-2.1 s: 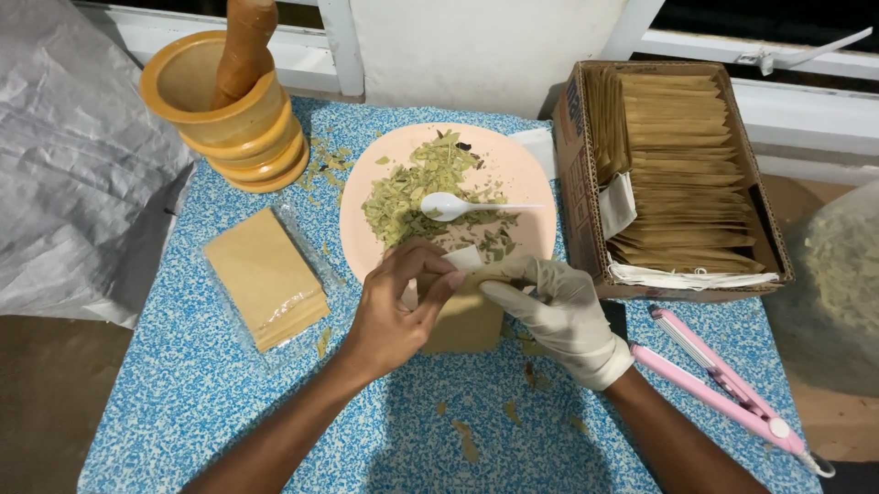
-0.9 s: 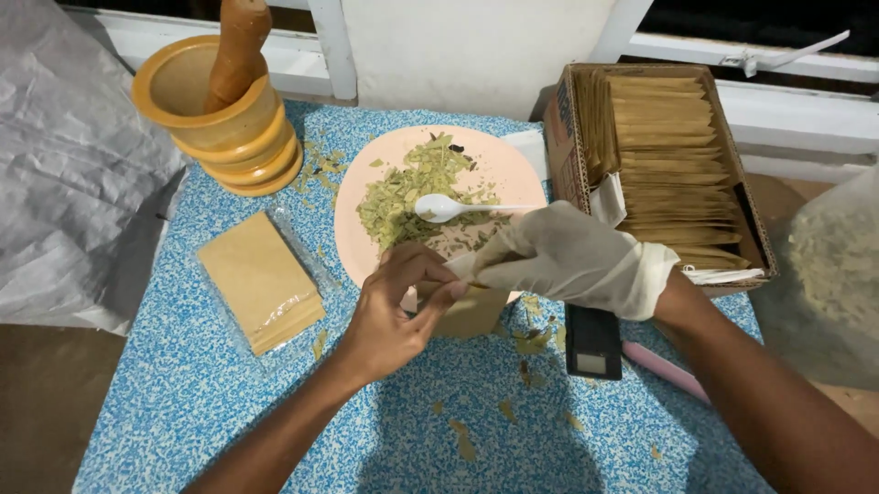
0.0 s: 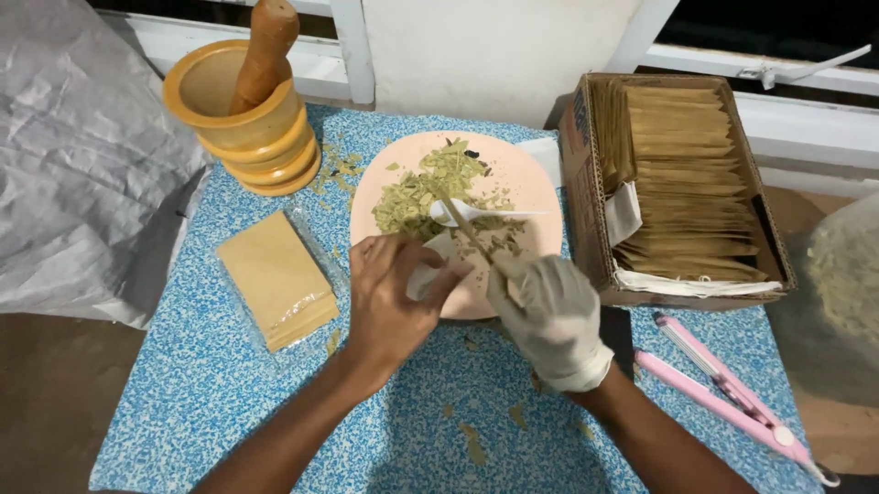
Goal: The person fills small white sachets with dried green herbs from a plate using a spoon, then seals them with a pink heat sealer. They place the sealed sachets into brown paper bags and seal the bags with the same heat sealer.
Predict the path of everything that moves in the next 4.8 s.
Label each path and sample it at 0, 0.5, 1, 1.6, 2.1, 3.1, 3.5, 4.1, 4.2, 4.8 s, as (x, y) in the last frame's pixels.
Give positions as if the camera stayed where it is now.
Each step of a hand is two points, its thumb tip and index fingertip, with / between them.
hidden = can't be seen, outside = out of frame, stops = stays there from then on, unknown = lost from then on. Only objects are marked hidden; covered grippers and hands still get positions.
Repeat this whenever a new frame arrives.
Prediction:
brown paper bag: (474, 236) (463, 238) (465, 228) (497, 218) (481, 237) (475, 237) (479, 240) (478, 241) (478, 239) (485, 242)
small white herb sachet: (431, 263) (433, 267) (433, 285) (415, 242) (396, 233) (394, 234) (394, 236) (395, 234) (396, 235) (401, 250)
left hand: (462, 270)/(437, 269) (477, 275)/(444, 272) (455, 274)/(450, 279) (435, 246)/(425, 240) (411, 230)/(421, 220) (411, 231)/(418, 230) (412, 232)/(420, 230) (411, 230)/(417, 231) (412, 230)/(417, 231) (429, 241)/(431, 244)
right hand: (496, 269)/(501, 279) (484, 273)/(500, 301) (483, 268)/(482, 255) (532, 253)/(516, 244) (550, 261)/(543, 243) (530, 257)/(531, 241) (539, 261)/(537, 246) (546, 262)/(531, 258) (548, 262)/(532, 257) (533, 258)/(535, 248)

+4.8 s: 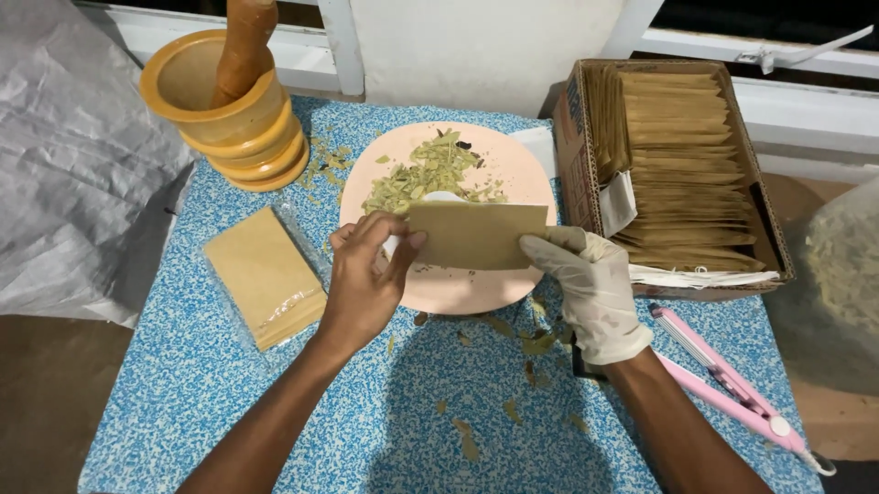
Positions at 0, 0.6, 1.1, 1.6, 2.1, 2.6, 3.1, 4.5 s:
brown paper bag: (475, 236) (462, 234) (471, 236) (476, 240) (484, 233) (470, 255) stops
small white herb sachet: (389, 246) (374, 241) (382, 243) (388, 244) (392, 247) (393, 225) stops
left hand: (417, 236)/(420, 239) (402, 230)/(410, 234) (413, 233)/(418, 241) (417, 235)/(419, 244) (423, 239)/(422, 247) (405, 228)/(413, 231) stops
right hand: (525, 251)/(528, 241) (513, 253)/(500, 242) (523, 256)/(523, 234) (545, 250)/(537, 242) (534, 232)/(529, 220) (538, 258)/(526, 257) (506, 296)/(513, 305) (576, 254)/(534, 250)

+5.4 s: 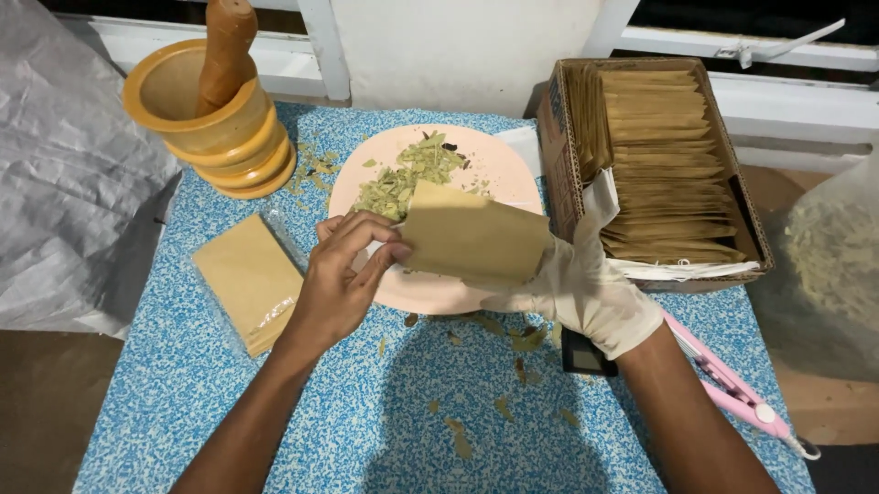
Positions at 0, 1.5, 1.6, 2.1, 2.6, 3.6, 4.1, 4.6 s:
brown paper bag: (474, 236) (428, 298) (428, 299) (427, 299) (418, 292) (409, 293) (398, 279) (399, 280)
small white herb sachet: (378, 247) (477, 251) (474, 245) (472, 248) (462, 243) (494, 249) (508, 250) (503, 258)
left hand: (401, 242)/(408, 249) (494, 375)/(474, 256) (491, 373)/(470, 254) (483, 359)/(465, 260) (483, 348)/(459, 252) (483, 355)/(454, 247) (475, 322)/(432, 227) (476, 313)/(430, 229)
right hand: (577, 263)/(530, 268) (520, 263)/(440, 277) (527, 265)/(444, 284) (535, 279)/(454, 301) (548, 255)/(445, 279) (508, 255)/(510, 245) (506, 255)/(511, 238) (480, 267)/(491, 241)

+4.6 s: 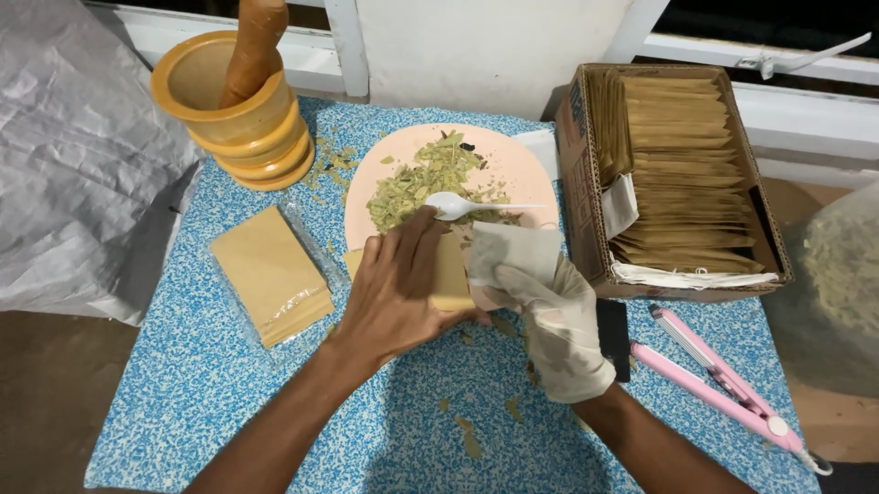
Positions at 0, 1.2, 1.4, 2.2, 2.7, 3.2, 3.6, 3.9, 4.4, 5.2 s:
brown paper bag: (411, 276) (410, 274) (415, 275) (423, 279) (423, 280) (423, 280) (419, 278) (421, 279) (421, 280) (429, 290)
small white herb sachet: (515, 258) (506, 276) (507, 281) (506, 284) (507, 283) (507, 285) (509, 281) (508, 278) (501, 277) (496, 300)
left hand: (486, 312)/(443, 226) (485, 321)/(440, 222) (490, 328)/(445, 229) (495, 335)/(454, 237) (495, 332)/(453, 236) (496, 331)/(453, 238) (493, 327)/(455, 234) (493, 326)/(455, 236) (494, 332)/(457, 236) (488, 362)/(471, 252)
right hand: (492, 266)/(504, 240) (472, 286)/(471, 276) (473, 290)/(469, 282) (486, 296)/(476, 293) (473, 288)/(472, 266) (471, 287)/(476, 270) (493, 293)/(492, 260) (492, 287)/(493, 261) (487, 286)/(494, 259) (496, 297)/(512, 304)

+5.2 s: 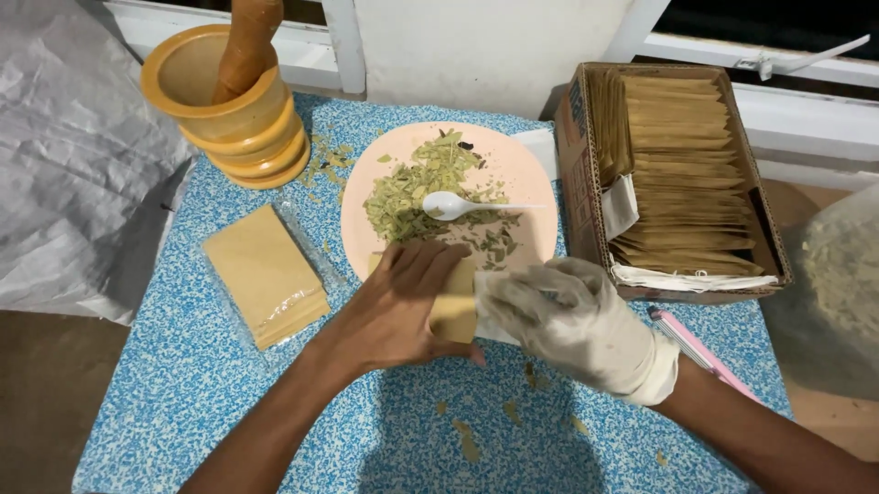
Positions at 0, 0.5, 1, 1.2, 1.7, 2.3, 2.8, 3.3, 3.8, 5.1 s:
brown paper bag: (426, 294) (429, 298) (432, 302) (432, 300) (431, 295) (433, 290) (435, 297) (439, 297) (444, 298) (433, 287)
left hand: (486, 367)/(469, 255) (487, 377)/(474, 260) (489, 378)/(479, 260) (489, 380)/(473, 259) (485, 378)/(476, 265) (486, 350)/(486, 256) (446, 338)/(481, 263) (459, 340)/(478, 263) (455, 329)/(484, 273) (467, 319)/(477, 257)
right hand: (494, 301)/(511, 308) (513, 287)/(505, 300) (485, 298)/(499, 303) (494, 301)/(491, 303) (494, 335)/(485, 327) (515, 328)/(485, 313) (514, 334)/(468, 313) (536, 262)/(491, 240) (528, 323)/(515, 264) (523, 320)/(495, 324)

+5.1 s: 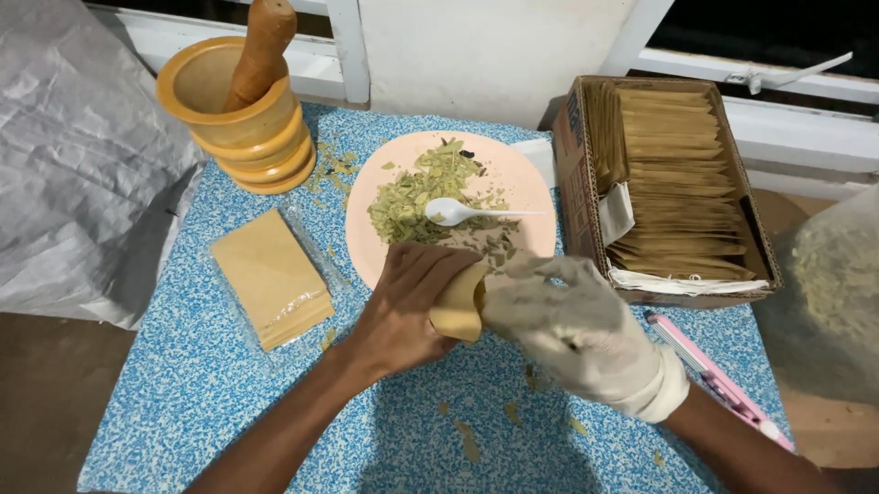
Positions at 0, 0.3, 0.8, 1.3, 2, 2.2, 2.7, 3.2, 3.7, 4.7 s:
brown paper bag: (437, 290) (439, 292) (438, 292) (442, 297) (446, 302) (444, 296) (431, 284) (428, 283) (421, 280) (438, 297)
left hand: (470, 322)/(480, 261) (474, 325)/(482, 262) (470, 327)/(482, 260) (468, 336)/(486, 270) (457, 336)/(488, 277) (459, 334)/(481, 269) (461, 311)/(461, 257) (458, 302)/(468, 250) (465, 297)/(455, 241) (442, 326)/(482, 256)
right hand: (524, 321)/(498, 325) (495, 301)/(493, 280) (500, 304)/(498, 310) (495, 326)/(486, 306) (481, 370)/(524, 396) (490, 392)/(524, 419) (518, 355)/(499, 366) (519, 292)/(490, 275) (453, 299)/(463, 263) (456, 308)/(456, 284)

